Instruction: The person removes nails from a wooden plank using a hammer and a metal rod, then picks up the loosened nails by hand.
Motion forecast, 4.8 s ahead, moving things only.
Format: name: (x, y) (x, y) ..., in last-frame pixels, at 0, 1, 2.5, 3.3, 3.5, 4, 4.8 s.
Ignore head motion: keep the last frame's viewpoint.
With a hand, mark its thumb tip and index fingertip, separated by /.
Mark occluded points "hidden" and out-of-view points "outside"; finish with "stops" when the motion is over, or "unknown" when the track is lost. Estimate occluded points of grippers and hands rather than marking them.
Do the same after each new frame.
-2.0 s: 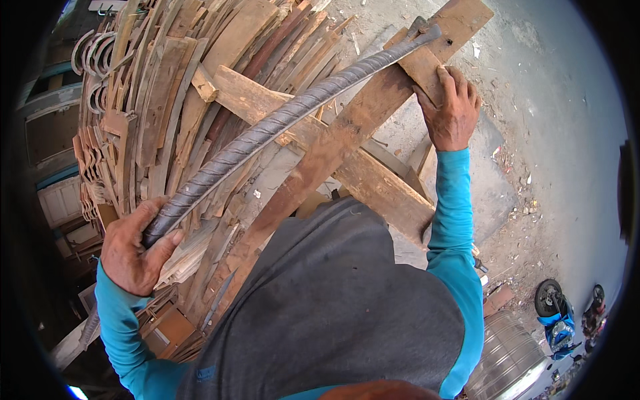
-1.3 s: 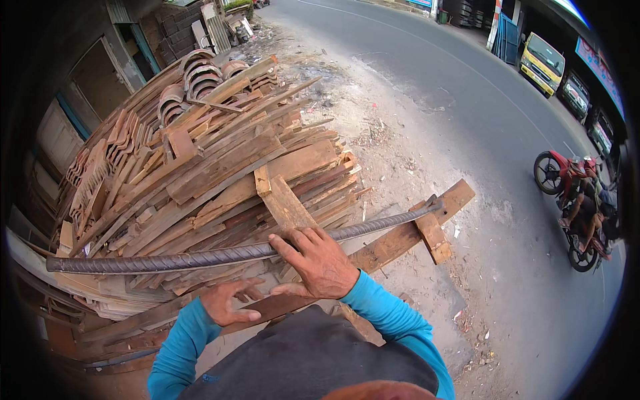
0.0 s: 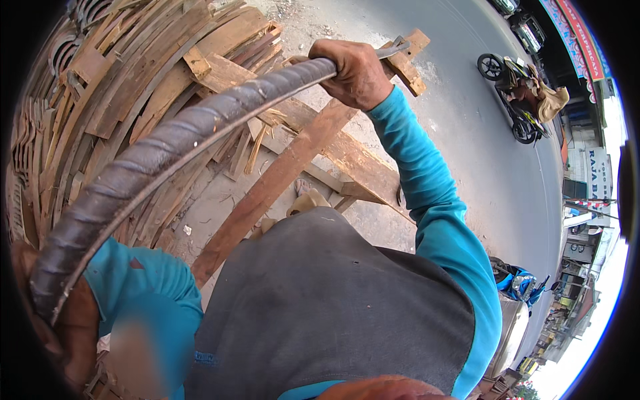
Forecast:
ribbed metal crowbar: (235, 105) (310, 152) (308, 151) (302, 165) (306, 172) (328, 186) (306, 289)
small wooden block: (404, 70) (404, 70) (404, 70) (408, 70) (408, 71) (415, 56) (358, 172)
left hand: (76, 367)/(80, 362) (150, 355)/(152, 339) (268, 216)/(255, 210) (264, 231)/(257, 224) (270, 236)/(266, 228) (312, 227)/(305, 222) (311, 319)/(305, 321)
right hand: (306, 73)/(328, 68) (300, 164)/(308, 140) (378, 87)/(393, 73) (400, 83)/(416, 59) (400, 83)/(411, 55) (415, 69)/(411, 51) (359, 189)/(363, 162)

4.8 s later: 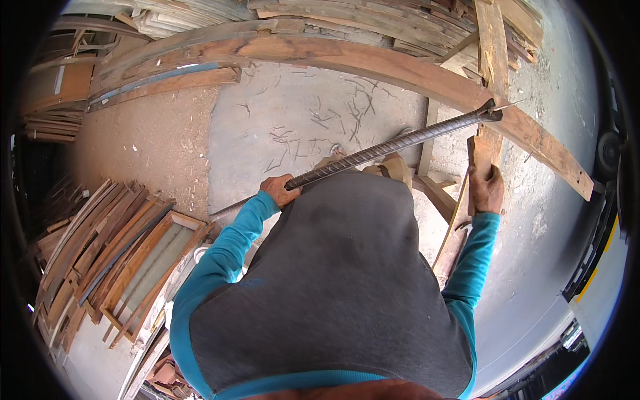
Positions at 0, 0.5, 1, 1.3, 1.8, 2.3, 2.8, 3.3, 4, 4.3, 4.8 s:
ribbed metal crowbar: (335, 167) (316, 180) (317, 180) (304, 198) (313, 175) (301, 171) (290, 180) (285, 167) (262, 172) (243, 166) (212, 160)
small wooden block: (482, 162) (329, 139) (335, 133) (342, 143) (478, 169) (486, 178) (479, 175) (484, 179) stops
claw hammer: (468, 236) (468, 236) (468, 236) (468, 236) (468, 236) (468, 236) (468, 236) (469, 237) (475, 231) (440, 170) (334, 68)
long metal nail: (510, 104) (424, 67) hidden hidden hidden hidden hidden hidden hidden hidden hidden
left hand: (301, 189)/(295, 185) (286, 215)/(283, 210) (288, 222)/(281, 216) (286, 223)/(279, 219) (285, 200)/(278, 195) (283, 193)/(277, 191) (288, 194)/(282, 191) (276, 184)/(272, 188) (258, 173)/(260, 165) (243, 159)/(244, 161) (180, 164)/(188, 169)
right hand: (475, 167)/(495, 161) (332, 155)/(346, 132) (333, 150)/(348, 136) (339, 158)/(354, 144) (464, 170)/(489, 176) (476, 173)/(498, 179) (468, 171)/(483, 169) (465, 242)/(473, 247) (466, 236)/(474, 239) (432, 177)/(440, 181) (332, 79)/(342, 76)

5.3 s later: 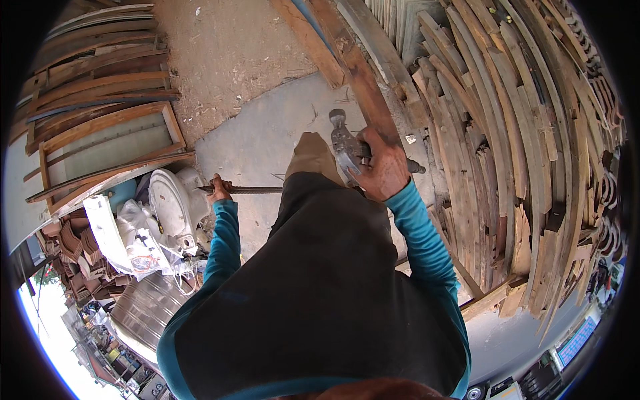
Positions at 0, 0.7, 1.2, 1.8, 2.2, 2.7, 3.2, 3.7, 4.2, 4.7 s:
ribbed metal crowbar: (250, 190) (230, 171) (233, 169) (275, 156) (272, 141) (264, 145) (236, 122) (228, 120) (249, 104) (253, 103)
claw hammer: (362, 150) (275, 42) (258, 60) (274, 75) (278, 35) (286, 57) (326, 44) (316, 34) (303, 20) (306, 9)
left hand: (214, 174)/(218, 185) (202, 164)/(206, 174) (228, 159)/(234, 166) (272, 140)/(278, 150) (275, 127)/(277, 137) (268, 129)/(269, 139) (260, 107)/(257, 117) (245, 108)/(241, 123) (246, 109)/(246, 116) (245, 107)/(244, 117)
right hand: (351, 158)/(360, 143) (270, 85)/(270, 82) (294, 84)/(289, 80) (303, 84)/(298, 83) (293, 54)/(293, 51) (304, 89)/(304, 86) (312, 93)/(312, 92) (312, 99)/(313, 97) (305, 84)/(299, 71) (303, 68)/(302, 52)

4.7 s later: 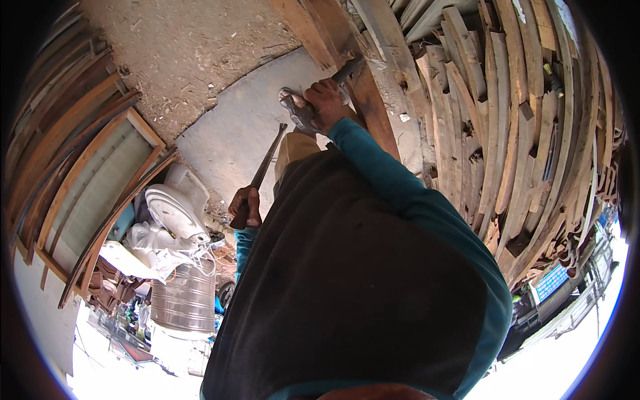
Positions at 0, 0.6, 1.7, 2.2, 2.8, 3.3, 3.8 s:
ribbed metal crowbar: (258, 178) (265, 175) (263, 179) (264, 176) (272, 174) stops
claw hammer: (320, 95) (403, 64) (409, 66) (378, 92) (375, 78) (369, 87) (381, 96)
left hand: (253, 190)/(255, 199) (262, 184)/(263, 189) (261, 188)/(262, 193) (258, 191)/(260, 194) (268, 191)/(269, 196) stops
right hand: (304, 115)/(302, 98) (410, 45)/(405, 61) (396, 52)/(399, 58) (380, 102)/(388, 98) (377, 93)/(387, 94) (374, 95)/(384, 93) (381, 101)/(391, 97)

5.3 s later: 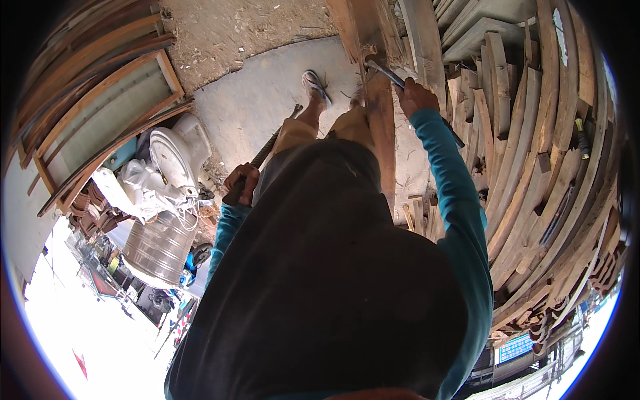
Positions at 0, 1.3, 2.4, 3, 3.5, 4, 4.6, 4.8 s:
ribbed metal crowbar: (260, 158) (257, 158) (253, 104) (319, 140) (335, 155) (339, 217) (346, 272) (342, 280)
claw hammer: (398, 82) (402, 75) (344, 212) (299, 243) (295, 236) (290, 229) (277, 222) (272, 220)
left hand: (254, 174)/(253, 179) (238, 167)/(243, 173) (245, 105)/(237, 110) (334, 183)/(324, 175) (356, 196)/(347, 187) (333, 266)/(330, 255) (330, 309)/(332, 302) (327, 312)/(331, 307)
right hand: (391, 87)/(407, 91) (399, 82)/(410, 83) (334, 218)/(333, 219) (299, 239)/(290, 235) (262, 208)/(253, 206) (285, 226)/(278, 222) (281, 216)/(274, 213) (270, 219)/(261, 213)

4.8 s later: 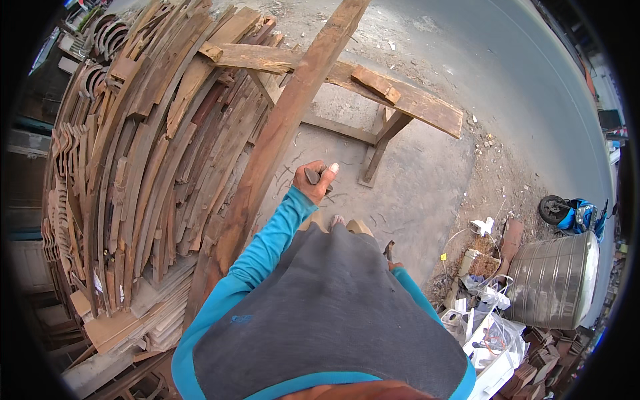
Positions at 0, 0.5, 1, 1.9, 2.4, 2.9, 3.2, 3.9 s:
ribbed metal crowbar: (316, 180) (368, 151) (380, 145) (393, 136) stops
claw hammer: (389, 254) (396, 246) (402, 239) (422, 192) (389, 175) (346, 155) (344, 205) (306, 233)
left hand: (336, 169)/(319, 184) (388, 135)/(372, 146) (407, 116)/(398, 115) (376, 123)/(370, 119) (309, 167)/(307, 171) (327, 281)/(331, 285) (331, 291)/(337, 294) (261, 325)/(264, 326)
right hand: (384, 261)/(391, 268) (376, 265)/(380, 275) (400, 246)/(404, 254) (414, 202)/(415, 210) (411, 160)/(424, 162) (351, 162)/(367, 165) (348, 203)/(361, 200) (323, 240)/(332, 229)

